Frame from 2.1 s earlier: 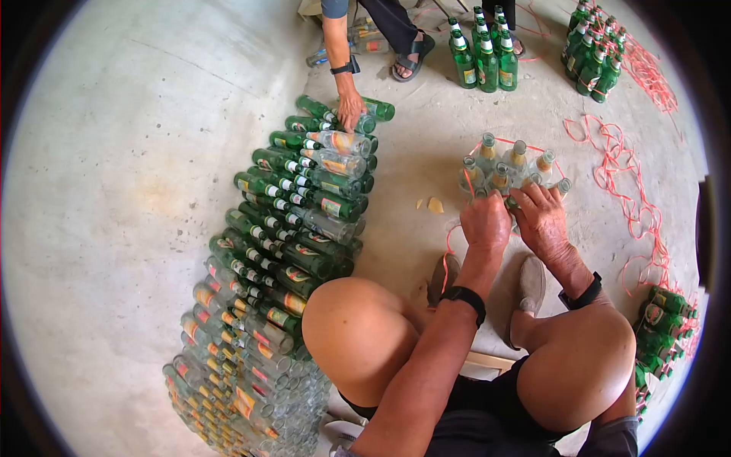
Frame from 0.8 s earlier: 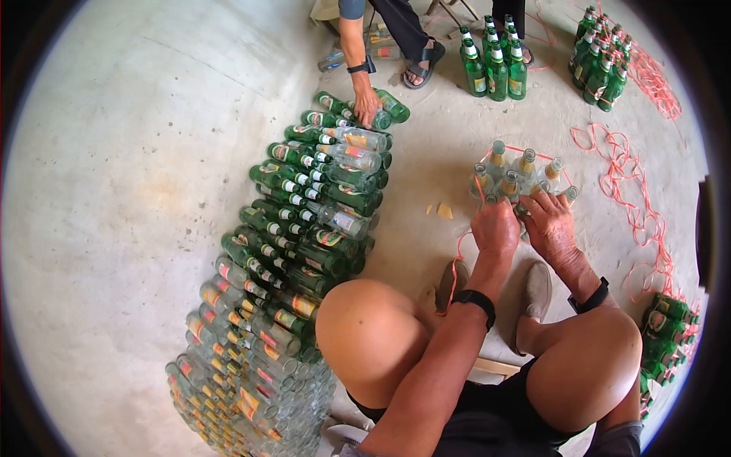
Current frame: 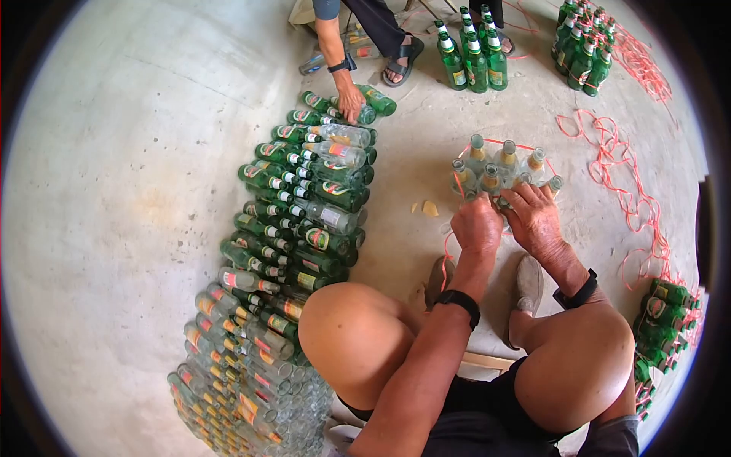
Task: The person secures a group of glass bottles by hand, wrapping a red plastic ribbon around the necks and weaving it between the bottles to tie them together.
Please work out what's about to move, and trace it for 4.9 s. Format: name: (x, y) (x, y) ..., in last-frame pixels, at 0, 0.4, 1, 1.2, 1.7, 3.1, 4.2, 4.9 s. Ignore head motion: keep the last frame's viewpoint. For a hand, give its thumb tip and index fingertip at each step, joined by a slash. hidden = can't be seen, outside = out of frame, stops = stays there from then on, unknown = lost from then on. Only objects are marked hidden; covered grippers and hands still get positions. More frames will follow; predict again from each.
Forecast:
red plastic ribbon: (463, 191) (463, 193) (463, 194) (465, 195) (490, 203) (490, 208) (493, 202) (492, 202)
right hand: (508, 211)/(505, 193) (510, 211)/(508, 191) (520, 211)/(519, 204) (521, 211)/(518, 205) (521, 209)/(518, 205) (518, 210)/(518, 202) (532, 176)/(517, 166) (514, 192)/(503, 196)

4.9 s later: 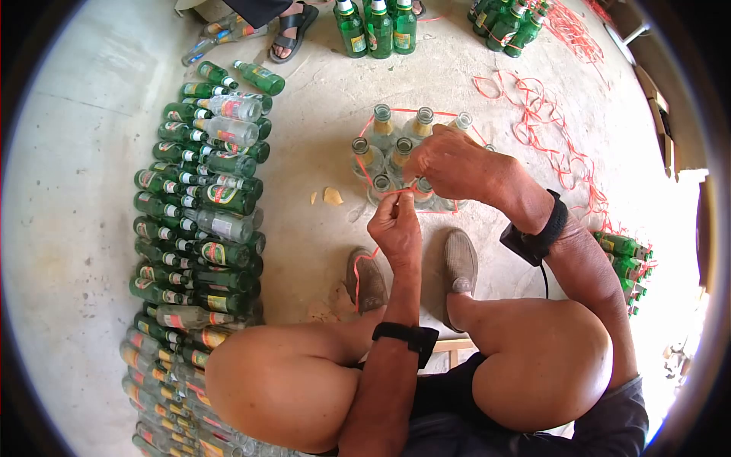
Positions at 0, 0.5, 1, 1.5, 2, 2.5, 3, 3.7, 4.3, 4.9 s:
red plastic ribbon: (407, 190) (404, 191) (402, 192) (402, 191) (398, 190) (401, 189) (406, 187) (421, 175) stops
left hand: (406, 191)/(409, 192) (401, 187)/(407, 197) (399, 187)/(405, 196) (397, 183)/(409, 200) (400, 186)/(410, 202) (406, 190)/(413, 194) (410, 191)/(417, 186) (413, 180)/(416, 178) (412, 181)/(415, 182) (412, 179)/(416, 185)
right hand: (435, 176)/(421, 182) (426, 181)/(408, 189) (424, 181)/(403, 186) (422, 183)/(412, 190) (422, 183)/(423, 179) (415, 179)/(417, 172) (414, 174)/(425, 167) (439, 159)/(444, 151) (436, 148)/(441, 148) (450, 141)/(455, 138)

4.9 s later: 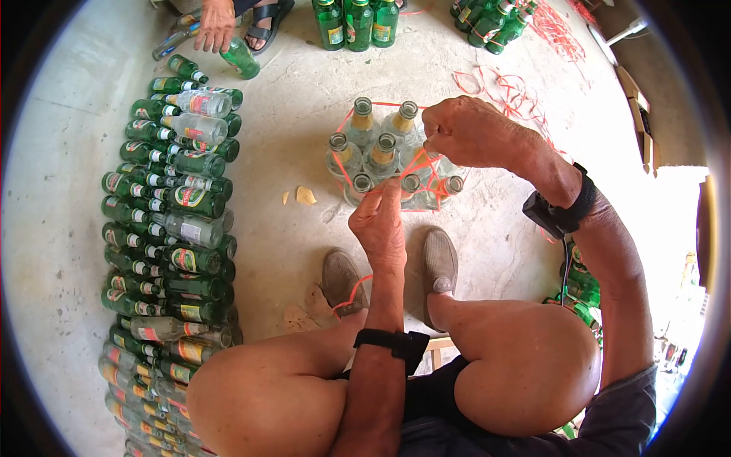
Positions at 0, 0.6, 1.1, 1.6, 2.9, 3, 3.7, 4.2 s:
red plastic ribbon: (404, 174) (406, 174) (406, 174) (405, 174) (405, 175) (405, 174) (398, 187) (392, 188)
left hand: (393, 181)/(397, 187) (392, 184)/(396, 181) (394, 180)/(398, 187) (392, 180)/(398, 189) (394, 179)/(397, 189) (394, 178)/(398, 193) (388, 195)/(387, 194) (377, 195)/(378, 195)
right hand: (435, 141)/(440, 138) (444, 146)/(448, 144) (448, 147)/(446, 147) (444, 145)/(445, 143) (440, 133)/(439, 142) (444, 138)/(442, 144) (447, 139)/(437, 133) (432, 161)/(427, 145)

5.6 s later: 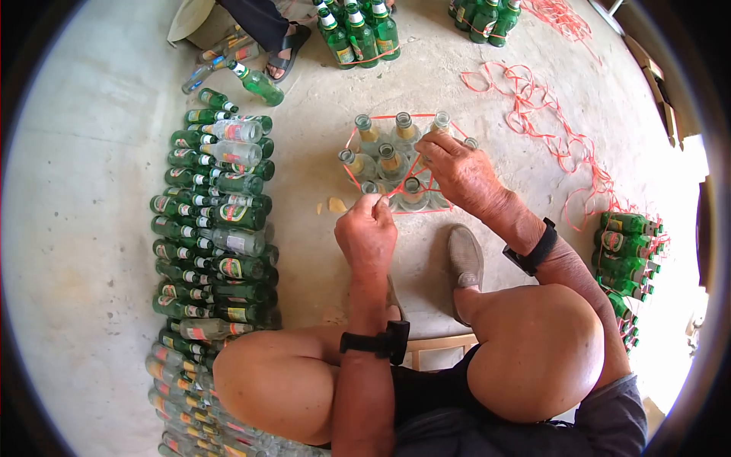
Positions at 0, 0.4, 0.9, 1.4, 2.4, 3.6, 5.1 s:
red plastic ribbon: (395, 191) (400, 187) (401, 183) (400, 184) (399, 183) (412, 189) (417, 189)
left hand: (382, 199)/(380, 200) (383, 189)/(381, 189) (382, 179)/(381, 174) (382, 173)/(382, 175) (382, 172)/(378, 171) (397, 181)/(397, 183) (391, 188)/(389, 188)
right hand: (435, 163)/(422, 148) (435, 165)/(423, 148) (439, 176)/(427, 142) (444, 181)/(424, 144) (439, 164)/(429, 141) (428, 195)/(430, 179) (446, 192)/(439, 175)

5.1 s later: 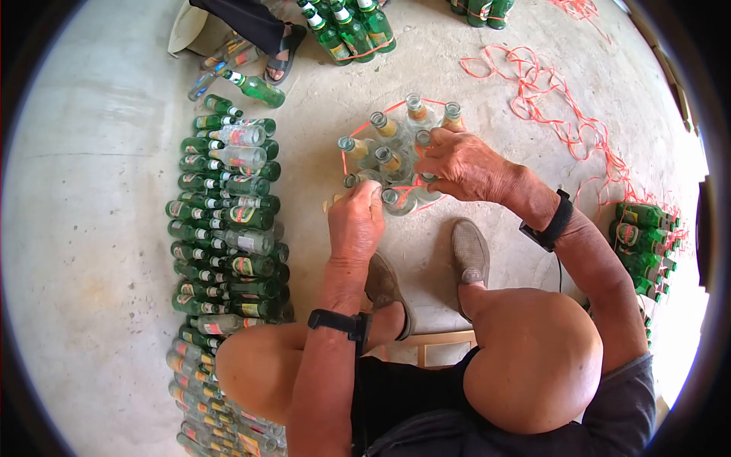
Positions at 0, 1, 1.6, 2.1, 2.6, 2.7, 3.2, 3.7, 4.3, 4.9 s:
red plastic ribbon: (405, 189) (397, 189) (381, 200) (380, 203) (381, 198) (381, 197) (375, 195) stops
left hand: (378, 189)/(376, 189) (372, 200)/(369, 201) (375, 206)/(376, 206) (374, 205)/(376, 208) (374, 202)/(375, 203) (374, 201)/(376, 202) (377, 193)/(379, 198) (373, 187)/(377, 198) (372, 188)/(377, 196) (373, 192)/(377, 190)
right hand: (436, 191)/(427, 173) (433, 189)/(418, 169) (432, 190)/(418, 169) (431, 191)/(418, 168) (433, 193)/(412, 169) (423, 190)/(405, 173) (391, 188)/(374, 197) (391, 191)/(367, 197) (385, 186)/(372, 186) (369, 187)/(366, 180)

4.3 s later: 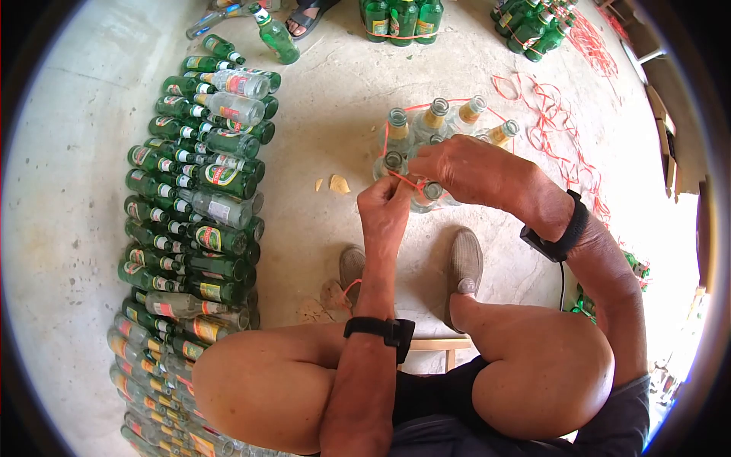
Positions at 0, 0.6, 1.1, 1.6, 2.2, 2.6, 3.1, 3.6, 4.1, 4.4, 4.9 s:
red plastic ribbon: (415, 186) (417, 187) (419, 183) (424, 173) (427, 170) (426, 172) (425, 171) (424, 169) (423, 174) (419, 179) (418, 184)
right hand: (440, 180)/(428, 177) (424, 176)/(425, 168) (430, 167)/(424, 167) (435, 144)/(428, 143) (453, 142)/(448, 139) (446, 136)/(440, 134) (444, 132)/(438, 130) (438, 127)/(437, 126) (448, 133)/(438, 134) (447, 133)/(438, 137) (441, 154)/(431, 138)

